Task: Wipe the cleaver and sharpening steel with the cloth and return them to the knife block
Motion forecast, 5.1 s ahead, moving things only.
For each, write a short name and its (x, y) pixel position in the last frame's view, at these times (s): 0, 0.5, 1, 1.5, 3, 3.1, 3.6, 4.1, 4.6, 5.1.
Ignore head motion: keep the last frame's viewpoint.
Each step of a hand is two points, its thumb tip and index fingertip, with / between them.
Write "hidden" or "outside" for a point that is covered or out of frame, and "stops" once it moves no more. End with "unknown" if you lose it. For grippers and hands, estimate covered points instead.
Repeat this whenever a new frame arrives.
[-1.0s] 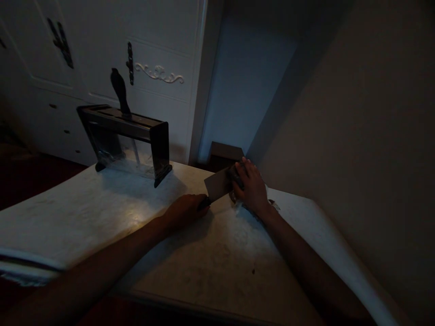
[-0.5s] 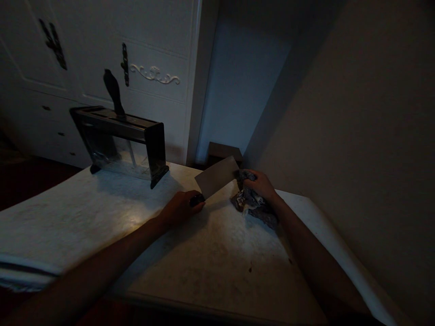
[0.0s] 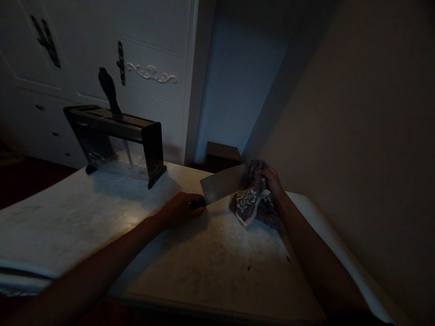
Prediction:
steel cleaver with black handle: (219, 186) (216, 184) (212, 176) (212, 173) (208, 163) (208, 163) (218, 170) (212, 166) (209, 164) (224, 178)
brown patterned cloth: (254, 198) (252, 201) (244, 206) (222, 220) (212, 233) (211, 234) (210, 236) (211, 236) (211, 237) (210, 231)
left hand: (204, 208)/(205, 205) (204, 206)/(203, 204) (204, 201)/(202, 200) (205, 201)/(204, 199) (199, 197)/(198, 190) (200, 197)/(198, 190) (199, 200)/(200, 190) (199, 200)/(199, 190) (202, 198)/(200, 191) (196, 201)/(197, 196)
right hand: (258, 171)/(256, 168) (252, 175)/(251, 171) (246, 173)/(244, 176) (227, 179)/(228, 178) (208, 202)/(213, 188) (209, 205)/(208, 193) (207, 207)/(201, 196) (206, 209)/(200, 197) (206, 210)/(202, 196) (217, 205)/(216, 191)

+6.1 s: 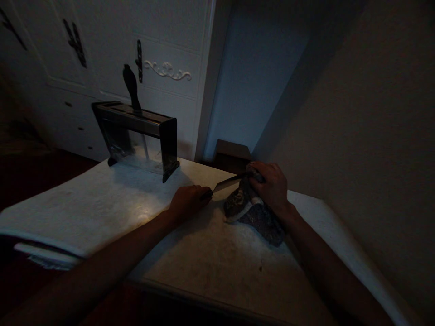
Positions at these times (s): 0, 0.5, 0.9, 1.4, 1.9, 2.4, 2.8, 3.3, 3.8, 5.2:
steel cleaver with black handle: (228, 182) (230, 181) (230, 181) (230, 179) (227, 176) (213, 167) (219, 163) (233, 166) (216, 193) (224, 160)
brown patterned cloth: (251, 209) (261, 203) (262, 200) (259, 205) (259, 205) (258, 210) (235, 215) (231, 223) stops
left hand: (210, 197)/(208, 198) (211, 198)/(211, 196) (212, 200)/(212, 198) (213, 199)/(212, 195) (213, 197)/(209, 192) (207, 191)/(206, 186) (209, 192)/(211, 183) (215, 200)/(217, 191) (216, 200)/(219, 194) (216, 189)/(218, 183)
right hand: (252, 175)/(248, 165) (264, 173)/(262, 166) (267, 172)/(263, 162) (263, 177)/(258, 168) (261, 181)/(256, 175) (257, 185)/(249, 177) (233, 190)/(235, 177) (221, 188)/(230, 186) (231, 185)/(238, 186) (226, 198)/(224, 186)

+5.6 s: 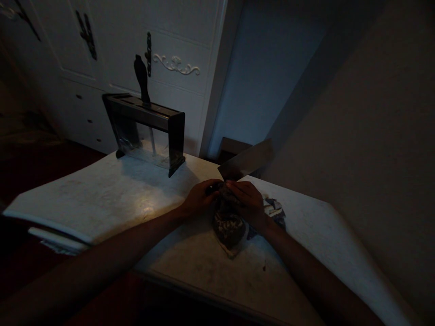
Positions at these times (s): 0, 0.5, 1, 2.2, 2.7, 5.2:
steel cleaver with black handle: (241, 164) (234, 159) (227, 163) (237, 164) (229, 156) (237, 165)
left hand: (219, 193)/(223, 183) (222, 188)/(222, 183) (218, 175)/(221, 185) (224, 187)/(219, 192) (215, 176)/(216, 185) (226, 191)/(215, 198)
right hand: (231, 197)/(227, 184) (228, 202)/(226, 186) (236, 199)/(236, 189) (228, 201)/(227, 190) (241, 186)/(242, 179) (242, 185)/(241, 180)

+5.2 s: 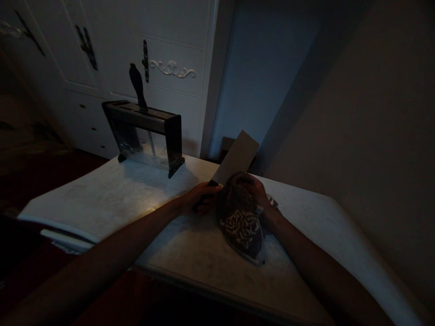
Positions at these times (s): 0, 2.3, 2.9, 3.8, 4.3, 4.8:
steel cleaver with black handle: (232, 163) (227, 142) (228, 133) (237, 138) (244, 145) (248, 146)
brown patterned cloth: (241, 219) (241, 204) (239, 205) (224, 213) stops
left hand: (223, 188)/(213, 195) (214, 174)/(216, 179) (213, 171)/(216, 176) (213, 175)/(217, 176) (218, 177)/(222, 182) (223, 179)/(219, 183)
right hand: (239, 183)/(239, 177) (252, 175)/(249, 182) (246, 164)/(243, 163) (226, 183)/(226, 173) (218, 185)/(221, 181) (218, 178)/(219, 174)

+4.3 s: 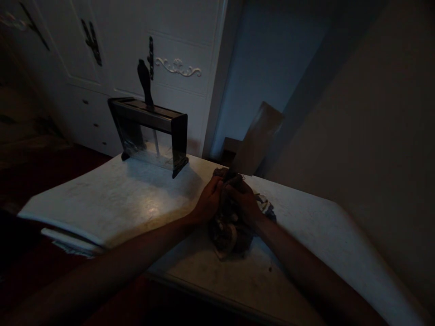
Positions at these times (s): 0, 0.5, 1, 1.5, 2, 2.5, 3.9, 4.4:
steel cleaver with black handle: (253, 147) (257, 149) (270, 155) (267, 152) (262, 153) (257, 151) (252, 155) (256, 158)
brown patterned cloth: (233, 221) (232, 219) (229, 218) (239, 217) stops
left hand: (226, 179)/(228, 184) (229, 182)/(225, 185) (226, 183)/(217, 175) (235, 198)/(241, 182) (229, 199)/(230, 180) (232, 203)/(233, 189) (230, 189)/(228, 185) (226, 188)/(226, 187)
right hand: (225, 187)/(227, 183) (225, 181)/(225, 176) (227, 177)/(228, 177) (233, 176)/(236, 178) (233, 177)/(232, 181) (233, 181)/(229, 182) (230, 179)/(226, 181) (233, 177)/(229, 179)

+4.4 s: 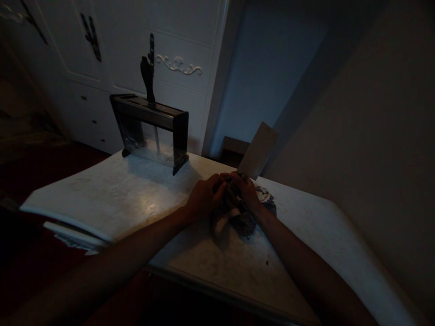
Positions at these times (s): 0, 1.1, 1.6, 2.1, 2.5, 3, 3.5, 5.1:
steel cleaver with black handle: (255, 156) (248, 153) (245, 147) (241, 137) (234, 127) (217, 147) (182, 153) (142, 24)
brown patterned cloth: (239, 213) (237, 217) (237, 215) (240, 205) (238, 204) (235, 205) (236, 207) (239, 208)
left hand: (226, 185)/(226, 184) (229, 196)/(231, 178) (228, 187)/(225, 180) (219, 173)/(215, 170) (198, 162)/(198, 157) (153, 140)/(155, 143) (151, 90)/(141, 96) outside
right hand: (232, 174)/(228, 176) (228, 180)/(227, 187) (233, 176)/(229, 177) (248, 170)/(240, 176) (251, 169)/(241, 178) (250, 169)/(240, 178) (248, 170)/(238, 179) (244, 173)/(239, 180)

